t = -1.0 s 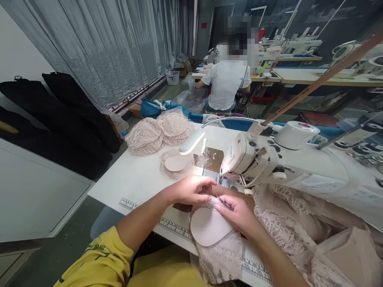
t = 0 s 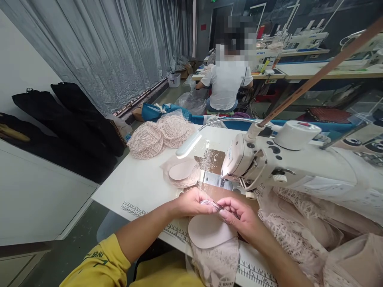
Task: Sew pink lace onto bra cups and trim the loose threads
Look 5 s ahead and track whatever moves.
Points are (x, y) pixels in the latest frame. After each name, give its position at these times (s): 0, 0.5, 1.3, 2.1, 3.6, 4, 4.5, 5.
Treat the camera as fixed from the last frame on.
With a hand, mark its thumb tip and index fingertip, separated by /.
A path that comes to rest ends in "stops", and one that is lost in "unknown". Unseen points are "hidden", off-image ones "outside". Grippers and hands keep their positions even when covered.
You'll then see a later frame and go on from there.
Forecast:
pink lace bra cup: (213, 241) (214, 238) (232, 242) stops
pink lace bra cup: (182, 172) (182, 172) (185, 205) (187, 214) (184, 208) (190, 211) stops
dark metal thread snips: (220, 207) (222, 203) (224, 197) (224, 190) (218, 197) (223, 199) (216, 195) (215, 196)
left hand: (218, 211)/(220, 213) (216, 212)/(210, 213) (199, 189)/(197, 191) (211, 205)/(211, 202) (199, 196)/(196, 195) (208, 200)/(209, 198) (210, 197)/(211, 195) (213, 200)/(214, 199)
right hand: (220, 209)/(216, 207) (227, 201)/(224, 200) (212, 197)/(211, 188) (226, 191)/(220, 190) (211, 199)/(210, 198) (212, 196)/(210, 196) (217, 197)/(214, 194) (214, 196)/(212, 197)

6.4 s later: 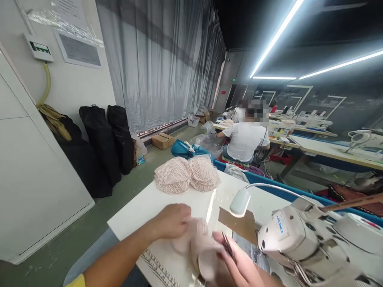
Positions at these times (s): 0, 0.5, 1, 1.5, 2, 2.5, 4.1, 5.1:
pink lace bra cup: (219, 205) (204, 171) stops
pink lace bra cup: (187, 235) (176, 176) (175, 172) stops
pink lace bra cup: hidden hidden outside outside outside outside hidden (189, 280)
left hand: (184, 224)/(185, 223) (184, 178)/(184, 165) (211, 243)/(212, 235) outside outside outside unknown

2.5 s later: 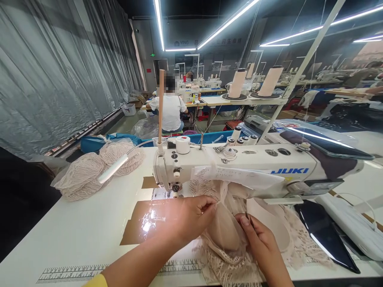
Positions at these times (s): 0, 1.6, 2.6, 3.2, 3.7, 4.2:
dark metal thread snips: (249, 220) (190, 234) (204, 198) hidden hidden (106, 231)
pink lace bra cup: (226, 231) hidden (119, 253) (134, 230) (80, 231) (80, 231)
pink lace bra cup: hidden (209, 220) (209, 233) (187, 251) (108, 276) (110, 275)
right hand: (240, 217)/(235, 223) (198, 241)/(191, 231) (207, 197)/(208, 191) (187, 234)/(189, 221) (131, 234)/(131, 237) (135, 227)/(136, 227)

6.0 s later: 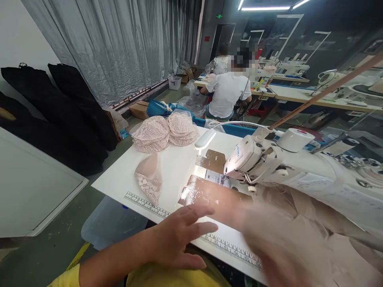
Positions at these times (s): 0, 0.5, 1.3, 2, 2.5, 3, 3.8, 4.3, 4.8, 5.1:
pink lace bra cup: (219, 225) (218, 235) (218, 236) (218, 230) (216, 231) (224, 220) (206, 238) (205, 238) (210, 239) (211, 238)
left hand: (207, 271)/(217, 232) (198, 237)/(204, 244) (208, 218)/(211, 217) (210, 201)/(204, 212) (195, 189)/(203, 202) (205, 263)/(192, 265) (207, 226)/(202, 225) (209, 216)/(205, 223) (219, 231)/(214, 223) (223, 219)/(213, 219)

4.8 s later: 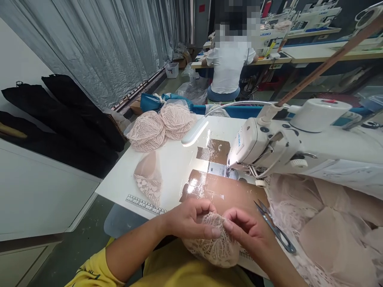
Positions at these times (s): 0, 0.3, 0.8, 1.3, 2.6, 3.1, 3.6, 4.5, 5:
pink lace bra cup: (148, 177) (148, 177) (148, 177) (148, 177) (148, 177) (148, 177) (150, 192) (235, 232) (269, 226)
pink lace bra cup: (213, 241) (214, 240) (198, 176) (212, 192) (209, 174) (189, 172) (182, 176) (179, 174) (147, 175)
left hand: (219, 237)/(215, 225) (224, 221)/(215, 219) (216, 181)/(215, 186) (226, 190)/(230, 189) (221, 176)/(226, 169) (194, 170)/(194, 161) (138, 175)/(140, 173) (191, 191)/(191, 183) (175, 227)/(177, 188)
right hand: (224, 219)/(227, 231) (225, 214)/(228, 224) (244, 197)/(237, 196) (240, 195)/(226, 192) (239, 190)/(226, 179) (234, 189)/(228, 182) (227, 197)/(222, 186) (255, 244)/(244, 225) (230, 257)/(226, 242)

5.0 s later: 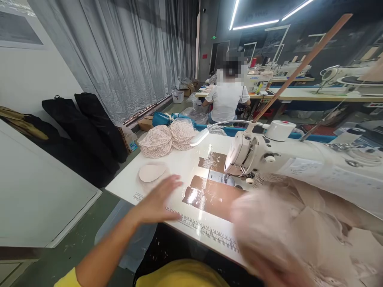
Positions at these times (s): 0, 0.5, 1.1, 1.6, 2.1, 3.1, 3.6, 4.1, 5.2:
pink lace bra cup: (260, 219) (212, 233) (209, 245) (201, 235) (203, 236) (213, 231) (218, 224) (209, 227) (213, 221)
left hand: (179, 217)/(183, 185) (196, 226)/(214, 226) (192, 243)/(189, 240) (192, 207)/(197, 201) (189, 203)/(198, 202) (208, 245)/(216, 228) (206, 262)/(214, 262) (211, 228)/(208, 216) (217, 202)/(213, 209)
right hand: (227, 243)/(224, 233) (223, 229)/(220, 226) (222, 228)/(221, 222) unknown

